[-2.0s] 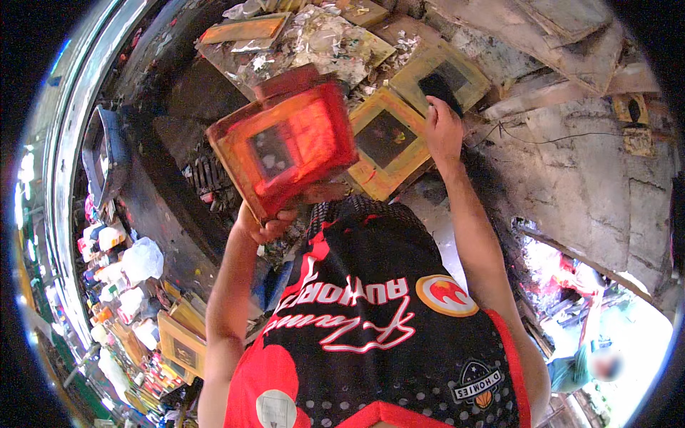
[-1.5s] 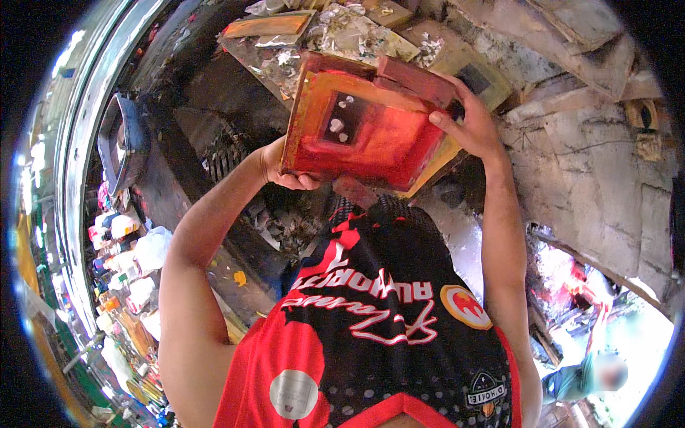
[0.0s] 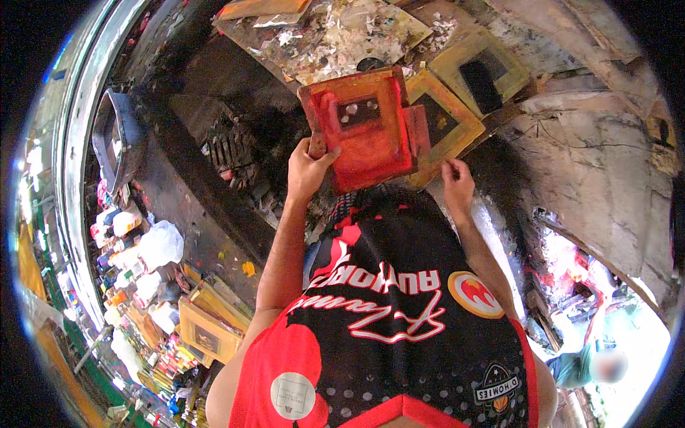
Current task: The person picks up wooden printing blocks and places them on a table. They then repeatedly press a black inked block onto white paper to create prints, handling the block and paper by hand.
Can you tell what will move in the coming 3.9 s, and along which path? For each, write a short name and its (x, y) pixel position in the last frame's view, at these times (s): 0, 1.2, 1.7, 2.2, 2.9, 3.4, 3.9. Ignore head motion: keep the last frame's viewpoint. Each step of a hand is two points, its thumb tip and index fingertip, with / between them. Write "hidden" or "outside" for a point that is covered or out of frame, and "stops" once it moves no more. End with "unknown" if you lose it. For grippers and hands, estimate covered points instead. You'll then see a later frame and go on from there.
small red printing screen with hearts: (360, 128) (319, 86) (274, 103) (265, 112) (325, 154) (410, 132) (419, 143)
orange-yellow printing screen with red interior: (439, 123) (424, 128) (445, 112) (550, 115) (424, 136) (453, 118) (429, 105)
left hand: (336, 148)/(322, 147) (294, 101)/(293, 105) (256, 127)/(260, 126) (241, 146)/(244, 136) (297, 178)/(279, 157) (378, 129)/(371, 125) (382, 104)/(382, 108)
right hand: (440, 163)/(448, 159) (425, 173)/(431, 167) (449, 178)/(460, 163) (527, 195)/(545, 172) (438, 183)/(440, 173) (445, 171)/(437, 163) (483, 171)/(449, 160)

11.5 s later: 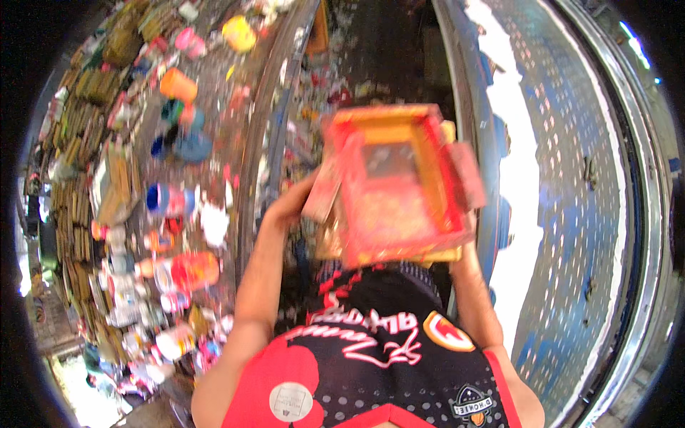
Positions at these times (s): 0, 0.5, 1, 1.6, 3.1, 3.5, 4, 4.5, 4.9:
small red printing screen with hearts: (398, 184) (383, 70) (387, 4) outside outside outside outside stops
orange-yellow printing screen with red interior: (391, 203) (381, 91) (386, 18) outside hidden outside outside outside outside
left hand: (320, 170)/(335, 166) (322, 66)/(332, 74) outside/(350, 3) outside outside outside outside outside outside

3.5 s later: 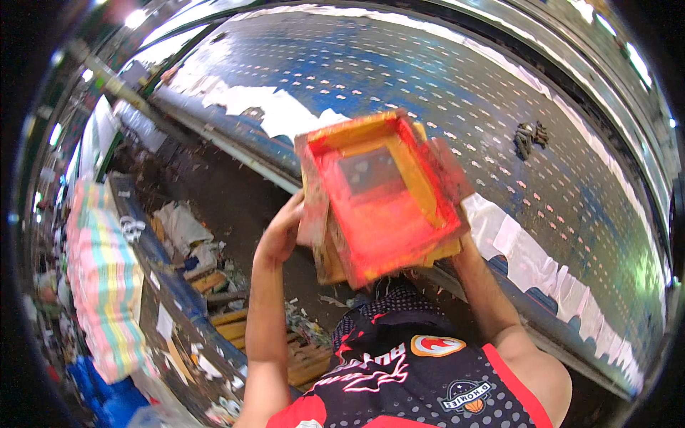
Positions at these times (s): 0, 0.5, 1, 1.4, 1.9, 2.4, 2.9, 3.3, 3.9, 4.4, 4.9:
small red printing screen with hearts: (383, 196) (439, 75) (442, 72) (444, 68) (444, 68) (472, 78) (445, 71) (354, 84) (294, 103) (322, 71) (362, 55)
orange-yellow printing screen with red interior: (380, 217) (429, 100) (435, 98) (434, 85) (434, 85) (434, 85) (434, 85) (434, 85) (434, 85) (434, 85) (451, 93)
yellow printing screen: hidden (425, 114) (431, 112) (436, 103) stops
black-inked Hello Kitty screen with yellowish back: hidden (423, 131) (427, 130) (420, 108) stops
left hand: (305, 203)/(316, 183) (386, 62)/(398, 68) (374, 85)/(374, 88) (319, 154)/(325, 152) (204, 173)/(209, 172) (223, 133)/(230, 132) (222, 108)/(228, 107) (169, 106)/(174, 104) (260, 102)/(264, 112) (294, 63)/(293, 78) (344, 50)/(343, 63)
right hand: (441, 181)/(420, 173) (476, 89)/(464, 86) (486, 108)/(481, 111) (465, 134)/(462, 139) (479, 82)/(485, 84) (484, 77)/(500, 90) (467, 62)/(488, 69) (376, 85)/(399, 91) (317, 127)/(338, 127) (352, 109)/(381, 109) (486, 105)/(487, 126)

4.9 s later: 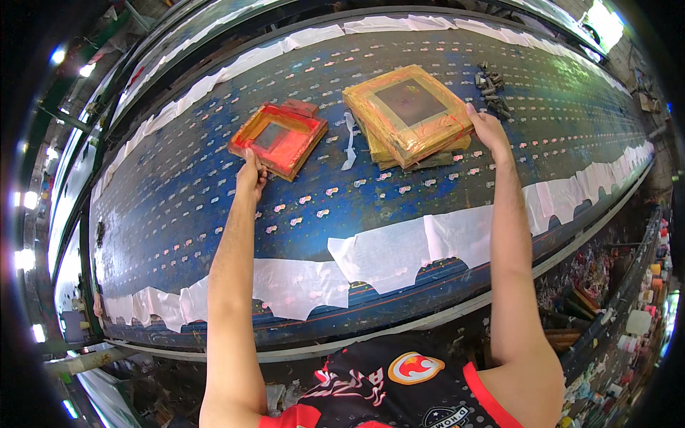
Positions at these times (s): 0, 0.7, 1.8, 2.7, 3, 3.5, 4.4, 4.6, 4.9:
small red printing screen with hearts: (278, 139) (217, 175) (208, 180) stops
orange-yellow printing screen with red interior: (410, 108) (334, 90) (292, 133) (291, 146) stops
yellow printing screen: (417, 146) (417, 146) (417, 146) (406, 121) (407, 117) (350, 137) (170, 256) (140, 242) (142, 203)
left hand: (248, 148)/(261, 163) (184, 194)/(188, 194) (240, 249)/(240, 244) (304, 262)/(304, 256) (310, 270)/(310, 265) (301, 285)/(298, 275) (186, 316)/(190, 297) (152, 285)/(157, 270) (145, 226)/(150, 218)
right hand: (469, 105)/(474, 121) (380, 60)/(384, 88) (271, 177)/(260, 154) (467, 127)/(456, 144) (459, 124)/(450, 137) (419, 159)/(415, 161) (374, 235)/(367, 236) (408, 249)/(401, 250) (397, 264)/(393, 260)

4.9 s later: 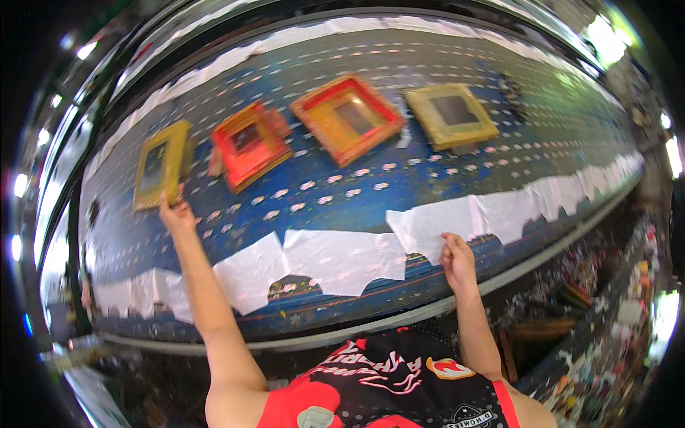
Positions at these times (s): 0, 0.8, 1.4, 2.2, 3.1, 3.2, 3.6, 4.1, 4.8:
yellow printing screen: (162, 164) (176, 160) stops
black-inked Hello Kitty screen with yellowish back: (451, 114) (451, 114) (451, 114) (475, 73) (340, 363) (326, 394) outside outside outside
left hand: (162, 192)/(167, 184) (185, 188)/(193, 192) (424, 162)/(443, 146) (484, 63)/(486, 50) (359, 422)/(325, 412) outside outside outside outside
right hand: (449, 238)/(443, 235) (451, 231)/(446, 230) (507, 228)/(503, 225) (544, 244)/(539, 244) (395, 335)/(373, 331) (366, 366)/(345, 359) (306, 402)/(302, 394) (234, 401)/(234, 391) (182, 392)/(177, 393)

